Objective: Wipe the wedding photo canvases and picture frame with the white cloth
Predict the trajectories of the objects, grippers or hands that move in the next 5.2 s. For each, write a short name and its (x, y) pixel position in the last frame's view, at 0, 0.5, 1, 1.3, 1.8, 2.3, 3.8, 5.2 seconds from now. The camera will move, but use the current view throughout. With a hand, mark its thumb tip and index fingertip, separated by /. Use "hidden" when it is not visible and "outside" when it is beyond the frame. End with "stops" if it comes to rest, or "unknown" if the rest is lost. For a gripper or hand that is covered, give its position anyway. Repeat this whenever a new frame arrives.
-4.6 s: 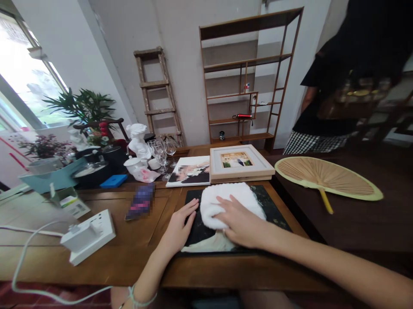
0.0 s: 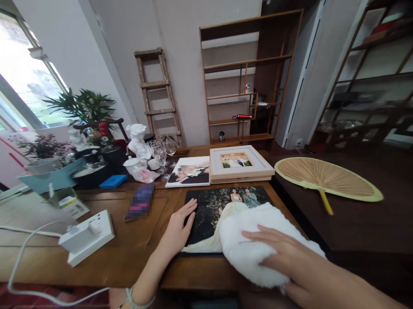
white fluffy cloth: (263, 243) (251, 195) (247, 228) (241, 192) (246, 246) (235, 198) (231, 249) (235, 205)
right hand: (292, 280)/(254, 272) (252, 208)/(237, 204) (263, 256)/(233, 250) (239, 203)/(229, 202) (245, 285)/(231, 275) (227, 215)/(218, 211) (223, 292)/(214, 283) (222, 208)/(219, 211)

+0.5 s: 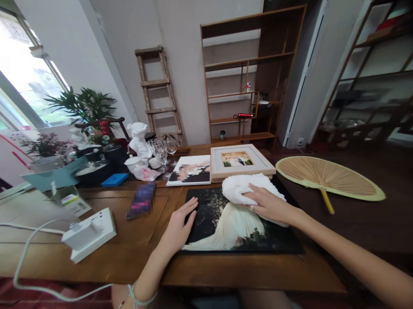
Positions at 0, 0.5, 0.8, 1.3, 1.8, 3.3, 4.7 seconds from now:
white fluffy cloth: (252, 193) (248, 226) (242, 191) (247, 244) (236, 197) (232, 247) (236, 203)
right hand: (253, 206)/(238, 203) (264, 254)/(234, 248) (240, 201)/(230, 201) (245, 282)/(232, 272) (228, 213)/(219, 209) (224, 288)/(215, 281) (223, 206)/(220, 209)

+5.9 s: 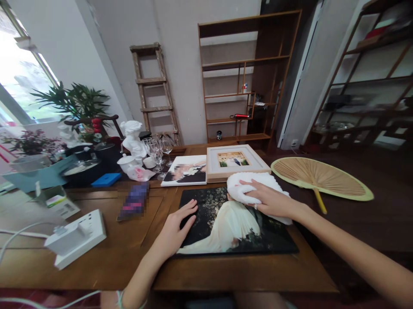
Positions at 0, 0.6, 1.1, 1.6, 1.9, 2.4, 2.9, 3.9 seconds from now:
white fluffy cloth: (257, 192) (272, 252) (251, 192) (269, 248) (248, 205) (245, 217) (236, 202) (225, 191)
left hand: (196, 217)/(201, 209) (197, 217)/(202, 210) (197, 217)/(201, 210) (197, 217)/(202, 211) (197, 217)/(202, 210) (196, 216)/(201, 210) (197, 216)/(201, 209) (189, 212)/(195, 203)
right hand: (255, 205)/(242, 201) (305, 293)/(271, 284) (242, 199)/(243, 202) (300, 278)/(267, 277) (247, 217)/(237, 217) (253, 237)/(233, 236) (237, 217)/(228, 220) (223, 207)/(215, 209)

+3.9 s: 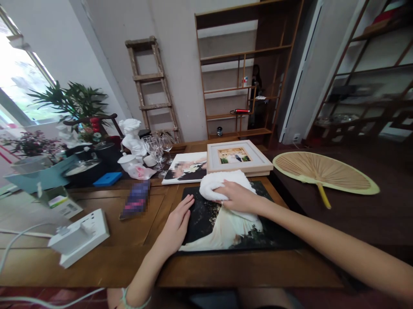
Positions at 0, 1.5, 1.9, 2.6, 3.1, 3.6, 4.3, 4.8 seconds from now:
white fluffy cloth: (226, 187) (217, 233) (234, 200) (229, 189) (261, 187) (267, 213) (253, 187) (260, 225)
right hand: (225, 203)/(216, 206) (230, 262)/(207, 268) (221, 203)/(223, 208) (217, 191)/(215, 192) (263, 195)/(251, 192) (284, 241)/(257, 236) (259, 203)/(243, 201) (284, 254)/(252, 250)

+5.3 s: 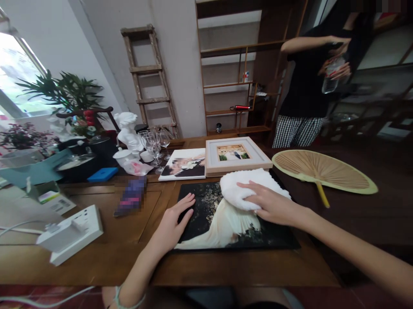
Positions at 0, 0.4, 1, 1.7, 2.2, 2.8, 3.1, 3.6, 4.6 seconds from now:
white fluffy cloth: (252, 191) (259, 235) (245, 186) (243, 197) (245, 233) (231, 185) (236, 237) (226, 191) (225, 187)
right hand: (259, 204)/(242, 202) (287, 274)/(249, 270) (250, 204)/(233, 202) (250, 214)/(232, 213) (261, 266)/(231, 261) (227, 196)/(215, 193) (238, 275)/(218, 266) (220, 201)/(209, 198) (220, 199)/(210, 196)

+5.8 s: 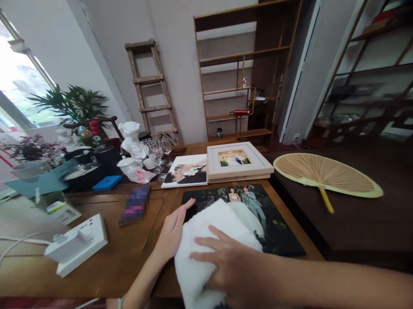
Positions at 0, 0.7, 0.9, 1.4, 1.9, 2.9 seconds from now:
white fluffy cloth: (212, 251) (201, 194) (219, 195) (262, 191) (256, 197) (199, 219)
left hand: (186, 207)/(195, 201) (197, 218)/(200, 210) (197, 218)/(201, 210) (198, 218)/(202, 209) (197, 217)/(203, 210) (167, 198)/(173, 193)
right hand: (218, 298)/(207, 290) (185, 196)/(189, 199) (208, 198)/(205, 201) (273, 203)/(262, 204) (269, 218)/(247, 215) (193, 252)/(184, 245)

